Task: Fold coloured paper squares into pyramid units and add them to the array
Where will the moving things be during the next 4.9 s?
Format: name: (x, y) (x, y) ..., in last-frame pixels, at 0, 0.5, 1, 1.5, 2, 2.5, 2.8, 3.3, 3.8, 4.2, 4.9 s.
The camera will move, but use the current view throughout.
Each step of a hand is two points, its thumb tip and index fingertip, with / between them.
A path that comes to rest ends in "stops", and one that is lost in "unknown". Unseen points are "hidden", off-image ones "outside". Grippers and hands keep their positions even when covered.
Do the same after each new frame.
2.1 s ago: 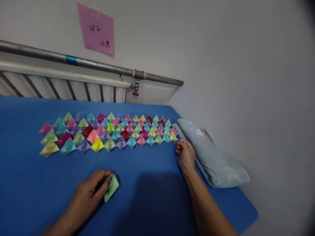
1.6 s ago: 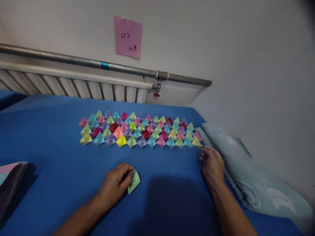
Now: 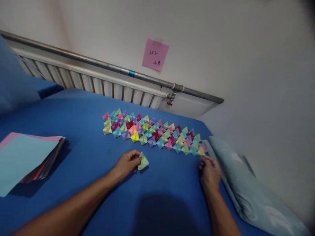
light green origami pyramid unit: (143, 162) (142, 164) (144, 168) (143, 168) (142, 168) (142, 168) (143, 171) (138, 158) (142, 161) (141, 161) (143, 167)
left hand: (144, 158)/(143, 160) (144, 159)/(141, 160) (144, 162)/(144, 164) (143, 160)/(142, 164) (142, 159)/(141, 165) (142, 159)/(142, 163) (142, 161)/(143, 163) (137, 157)/(136, 153) (143, 162)/(141, 153) (143, 162)/(142, 155) (145, 161)/(143, 163)

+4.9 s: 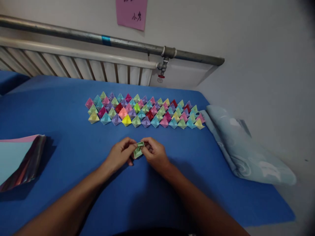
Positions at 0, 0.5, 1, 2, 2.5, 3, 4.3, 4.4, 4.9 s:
left hand: (139, 143)/(137, 146) (137, 147)/(135, 150) (135, 151)/(134, 153) (133, 151)/(132, 155) (134, 153)/(132, 154) (133, 154)/(132, 154) (131, 154)/(133, 153) (130, 153)/(132, 152) (136, 157)/(135, 148)
right hand: (142, 146)/(139, 144) (142, 149)/(137, 144) (139, 149)/(137, 148) (139, 148)/(139, 152) (139, 152)/(140, 153) (140, 154)/(140, 152) (140, 152)/(140, 152) (141, 152)/(140, 152) (141, 146)/(143, 148)

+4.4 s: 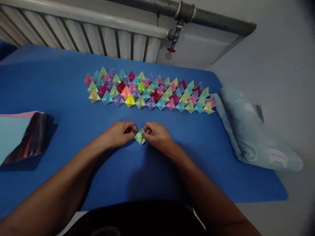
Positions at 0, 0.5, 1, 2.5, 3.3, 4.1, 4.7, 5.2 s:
light green origami pyramid unit: (140, 136) (141, 133) (143, 124) (141, 133) stops
left hand: (134, 134)/(136, 133) (140, 138)/(139, 129) (144, 130)/(142, 118) (140, 131)/(145, 125) (138, 135)/(138, 135) (131, 139)/(140, 140) (131, 142)/(139, 142) (130, 141)/(139, 137)
right hand: (145, 134)/(144, 134) (146, 127)/(148, 130) (144, 124)/(149, 127) (144, 132)/(143, 126) (144, 136)/(146, 133) (141, 136)/(146, 131) stops

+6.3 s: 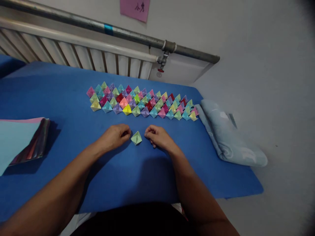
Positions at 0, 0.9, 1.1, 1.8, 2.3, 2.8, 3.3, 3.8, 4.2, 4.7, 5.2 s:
light green origami pyramid unit: (136, 138) (139, 137) (114, 113) (87, 102) (87, 101) (88, 102) stops
left hand: (130, 137)/(131, 138) (135, 141)/(135, 144) (108, 117)/(109, 120) (83, 104)/(85, 106) (84, 104)/(85, 103) (83, 106)/(85, 105) (84, 104)/(86, 104) (83, 107)/(86, 106) stops

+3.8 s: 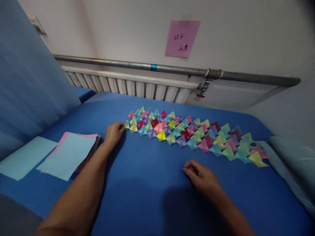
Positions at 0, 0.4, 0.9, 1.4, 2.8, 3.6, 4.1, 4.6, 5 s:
light green origami pyramid unit: (127, 125) (127, 125) (127, 125) (127, 124) (126, 124) (134, 107) stops
left hand: (123, 127)/(125, 127) (123, 128)/(125, 126) (122, 128)/(124, 126) (123, 127)/(125, 126) (122, 127)/(124, 127) (134, 108)/(133, 105) (134, 105)/(131, 103) (135, 106)/(133, 106) (134, 104)/(135, 105)

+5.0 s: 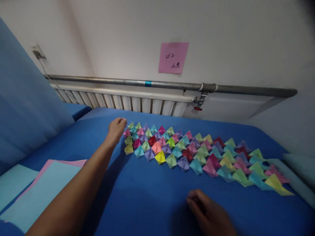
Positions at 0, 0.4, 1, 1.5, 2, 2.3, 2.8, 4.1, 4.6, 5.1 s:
light blue paper square: (42, 190) (42, 190) (42, 190) (42, 190) (42, 190) (42, 190) (42, 190) outside outside outside
left hand: (128, 121)/(129, 123) (190, 221)/(192, 226) (187, 213)/(188, 219) (178, 203)/(177, 206) (173, 197)/(174, 192) (169, 193)/(169, 191) (67, 199)/(65, 182) outside outside outside
right hand: (187, 197)/(189, 206) (192, 201)/(191, 205) (188, 193)/(189, 199) (186, 193)/(186, 199) (182, 196)/(183, 196) (183, 198)/(183, 199) (184, 196)/(184, 199) outside outside outside

